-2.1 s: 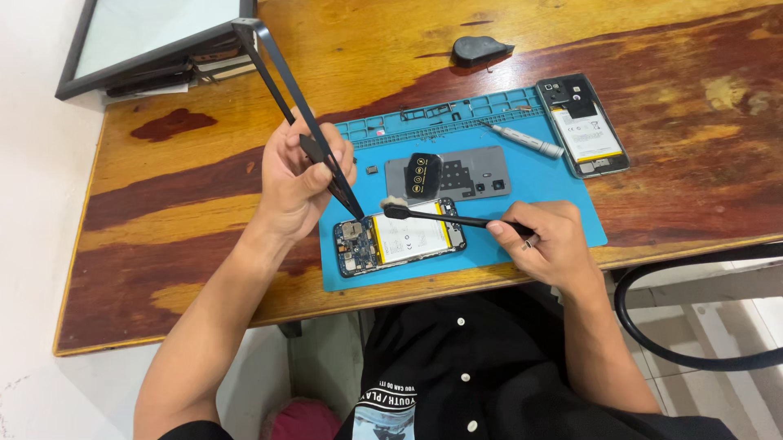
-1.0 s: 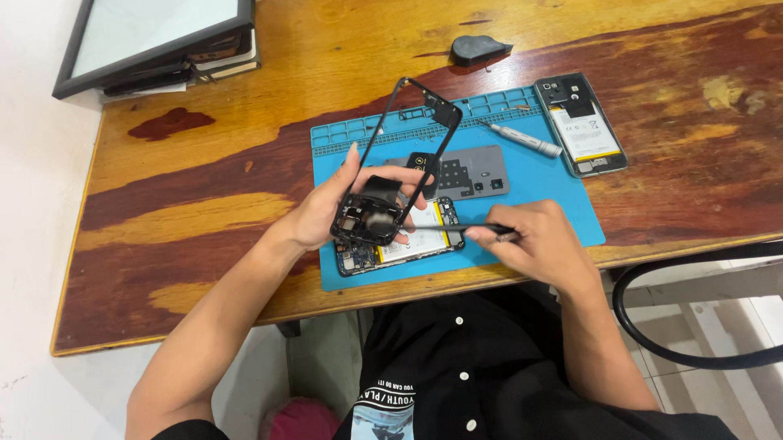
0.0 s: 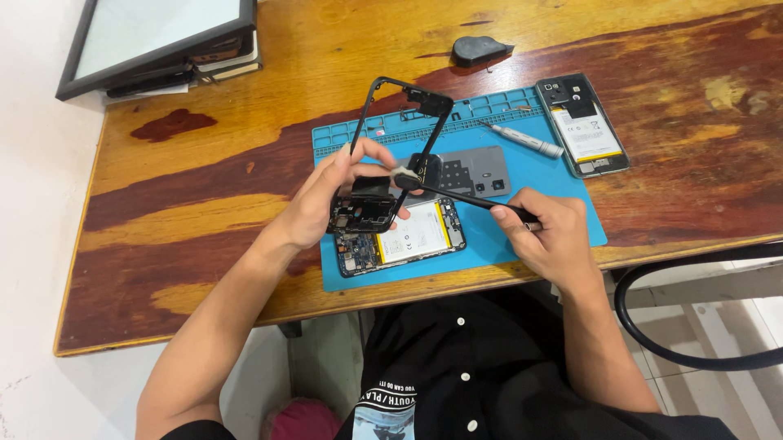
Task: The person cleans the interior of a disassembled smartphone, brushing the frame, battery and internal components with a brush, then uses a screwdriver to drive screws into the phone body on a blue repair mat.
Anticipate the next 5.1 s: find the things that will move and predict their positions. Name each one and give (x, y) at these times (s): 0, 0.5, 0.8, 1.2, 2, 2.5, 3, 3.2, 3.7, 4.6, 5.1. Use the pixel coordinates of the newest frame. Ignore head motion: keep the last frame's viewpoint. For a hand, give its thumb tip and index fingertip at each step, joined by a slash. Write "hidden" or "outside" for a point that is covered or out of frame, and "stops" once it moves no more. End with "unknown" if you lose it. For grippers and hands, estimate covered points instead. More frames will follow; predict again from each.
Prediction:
black phone midframe: (389, 156) (388, 153) (398, 145) (411, 160) (416, 167) (413, 159) (394, 177) (384, 171) (356, 143) (349, 140) (366, 147)
black cleaning brush: (466, 198) (466, 199) (467, 202) (452, 216) (445, 228) (444, 219) (449, 212) (451, 210) (469, 195) (457, 201) (451, 204)
thin metal tweezers: (533, 227) (535, 228) (538, 231) (520, 238) (512, 244) (499, 235) (510, 230) (515, 230) (533, 230) (516, 226) (513, 227)
left hand: (344, 142)/(390, 170) (344, 148)/(371, 191) (356, 176)/(380, 201) (377, 195)/(391, 198) (368, 206)/(385, 205) (368, 196)/(395, 164) (359, 232)/(381, 155) (389, 210)/(384, 152) (391, 198)/(379, 131) (392, 200)/(378, 129) (392, 199)/(385, 132)
right hand: (492, 208)/(511, 219) (492, 210)/(511, 220) (495, 212)/(513, 221) (479, 225)/(499, 224) (472, 236)/(501, 237) (467, 228)/(490, 233) (475, 219)/(499, 229) (479, 218)/(501, 228) (495, 207)/(513, 219) (482, 212)/(500, 223) (478, 214)/(499, 224)

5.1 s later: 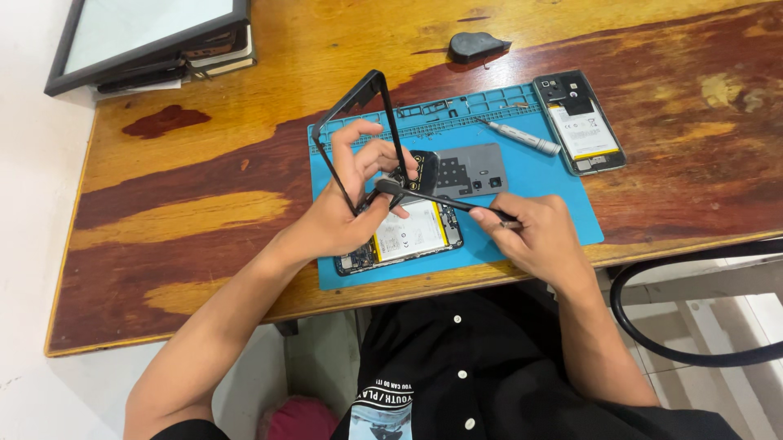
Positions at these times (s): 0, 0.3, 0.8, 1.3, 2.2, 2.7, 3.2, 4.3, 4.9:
black phone midframe: (362, 144) (363, 143) (368, 147) (393, 182) (387, 173) (408, 208) (403, 211) (386, 180) (372, 169)
black cleaning brush: (448, 202) (453, 196) (455, 197) (482, 171) (479, 179) (487, 181) (490, 177) (497, 170) (442, 183)
left hand: (388, 197)/(382, 129) (389, 197)/(394, 123) (393, 202)/(410, 137) (387, 234)/(418, 164) (393, 227)/(432, 172) (404, 258)/(451, 230) (397, 256)/(442, 227) (322, 154)/(433, 208) (399, 225)/(403, 134)
right hand: (475, 212)/(496, 222) (480, 206)/(497, 215) (477, 209)/(495, 214) (501, 184)/(517, 196) (506, 192)/(521, 207) (510, 194)/(526, 211) (512, 190)/(529, 208) (518, 185)/(534, 203) (483, 197)/(493, 218)

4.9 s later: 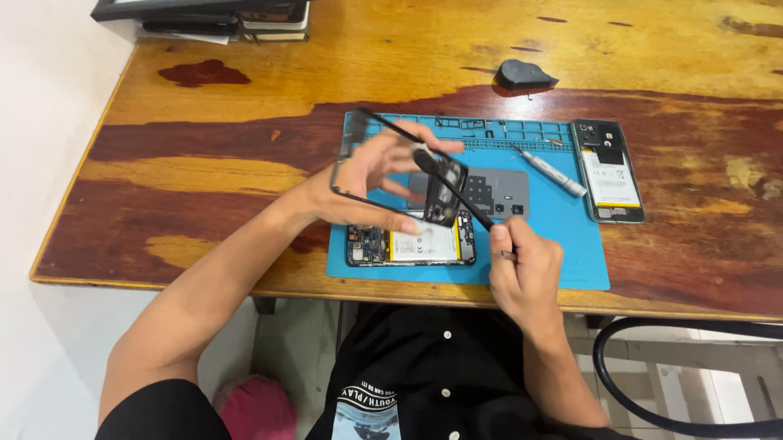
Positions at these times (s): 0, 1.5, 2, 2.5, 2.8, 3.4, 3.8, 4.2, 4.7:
black phone midframe: (399, 169) (329, 103) (368, 139) (343, 130) (339, 128) (354, 133) (369, 139) (370, 133) (423, 192)
black cleaning brush: (460, 198) (444, 227) (446, 212) (444, 215) (439, 218) (450, 212) (515, 183) (502, 191) (477, 192)
thin metal tweezers: (508, 255) (507, 275) (500, 256) hidden hidden hidden hidden hidden (540, 229)
left hand: (412, 229)/(436, 142) (336, 129)/(353, 106) (349, 88)/(349, 136) (292, 64)/(345, 63) (286, 65)/(337, 65) (276, 68)/(356, 72) (396, 165)/(368, 97) (400, 194)/(357, 79) (381, 197)/(383, 177)
right hand: (496, 220)/(500, 243) (476, 237)/(488, 255) (470, 224)/(488, 245) (464, 230)/(482, 247) (465, 232)/(482, 248) (479, 225)/(489, 245) (523, 207)/(528, 218) (504, 210)/(520, 207) (512, 212)/(538, 199)

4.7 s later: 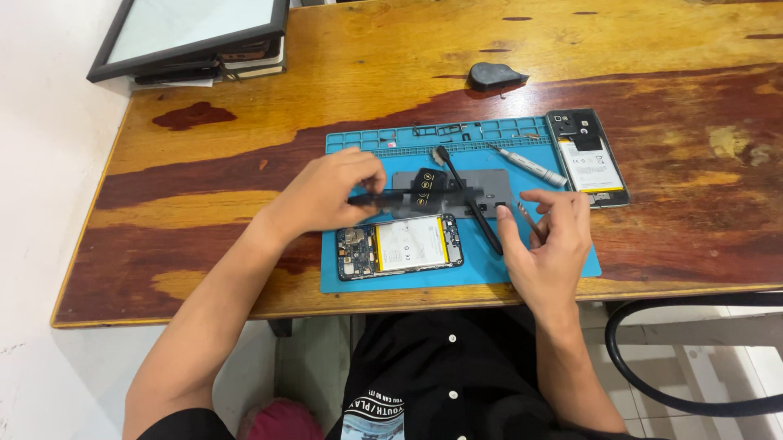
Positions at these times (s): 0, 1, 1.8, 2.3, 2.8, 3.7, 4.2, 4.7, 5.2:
black phone midframe: (414, 200) (426, 234) (398, 243) (401, 246) (401, 246) (404, 250) (424, 207) (435, 202) (425, 203)
opened phone body with white battery: (400, 247) (400, 247) (400, 247) (400, 247) (400, 247) (403, 249) (424, 206) (435, 202) (429, 202)
thin metal tweezers: (531, 222) (478, 269) (474, 286) (480, 280) (478, 276) (480, 279) (486, 271) (493, 262) (488, 273)
left hand: (374, 210)/(373, 191) (385, 257)/(400, 190) (385, 261)/(383, 216) (402, 258)/(401, 226) (382, 276)/(381, 220) (371, 292)/(369, 224) (400, 199)/(399, 165) (386, 164)/(403, 153) (374, 169)/(377, 152)
right hand: (501, 209)/(525, 193) (451, 257)/(468, 198) (453, 273)/(458, 216) (453, 275)/(461, 215) (447, 273)/(464, 223) (448, 279)/(470, 199) (463, 257)/(505, 180) (474, 247)/(515, 177) (470, 253)/(511, 190)

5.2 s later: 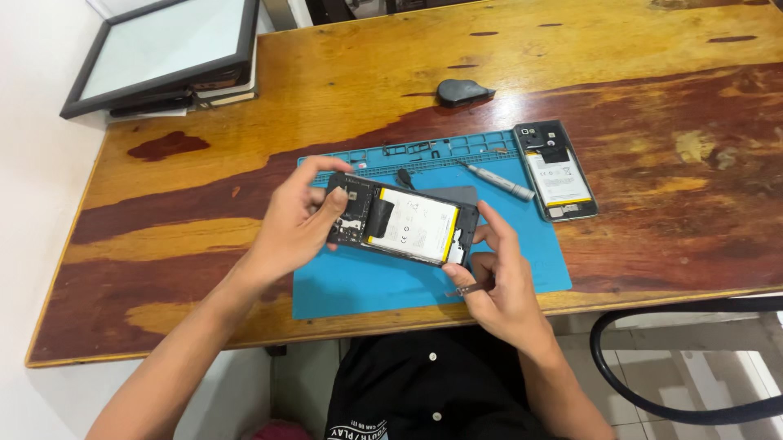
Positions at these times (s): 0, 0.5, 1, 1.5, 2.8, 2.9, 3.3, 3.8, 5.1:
black phone midframe: (400, 221) (396, 231) (408, 231) (421, 235) (414, 237) (416, 236) (432, 242) stops
opened phone body with white battery: (400, 221) (396, 231) (408, 231) (421, 235) (414, 237) (417, 236) (432, 242) stops
thin metal tweezers: (466, 288) (474, 298) (513, 285) (552, 272) (543, 271) (543, 270) (572, 260) (548, 279) (558, 280)
left hand: (346, 190)/(350, 172) (327, 246)/(345, 228) (325, 245)/(367, 228) (343, 246)/(373, 241) (335, 248)/(370, 240) (339, 251)/(371, 226) (369, 277)/(366, 217) (392, 271)/(362, 215) (415, 271)/(384, 229)
right hand: (448, 269)/(484, 204) (455, 266)/(484, 205) (480, 243)/(488, 203) (498, 237)/(505, 208) (495, 240)/(496, 211) (497, 239)/(497, 211) (528, 233)/(511, 212) (469, 272)/(505, 204) (499, 249)/(512, 203)

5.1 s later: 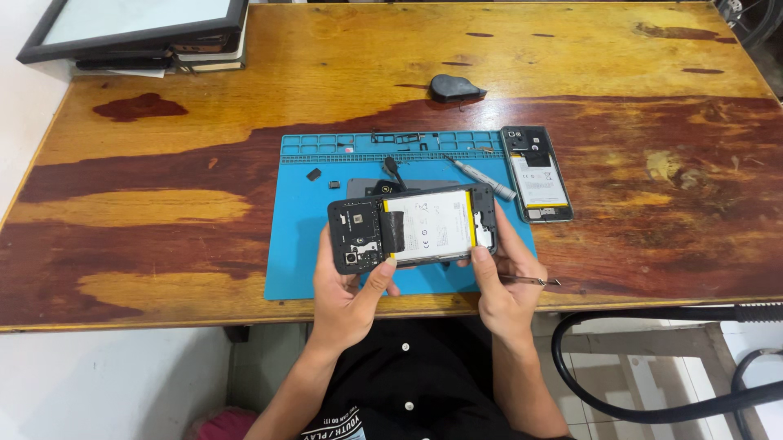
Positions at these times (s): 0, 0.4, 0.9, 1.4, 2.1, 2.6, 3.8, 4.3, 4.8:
thin metal tweezers: (529, 280) (526, 286) (527, 290) (526, 287) (529, 281) (527, 277) (520, 283) (531, 274) (541, 267)
left hand: (392, 261)/(364, 216) (388, 259)/(366, 216) (390, 266)/(365, 222) (392, 263)/(365, 221) (394, 265)/(362, 224) (390, 272)/(390, 256) (402, 280)/(405, 262) (395, 284)/(395, 258) (398, 275)/(406, 249)
right hand: (475, 246)/(491, 202) (464, 259)/(494, 204) (462, 258)/(495, 204) (468, 252)/(492, 203) (484, 246)/(486, 205) (479, 248)/(456, 240) (472, 257)/(455, 254) (485, 249)/(466, 260) (490, 244)/(473, 263)

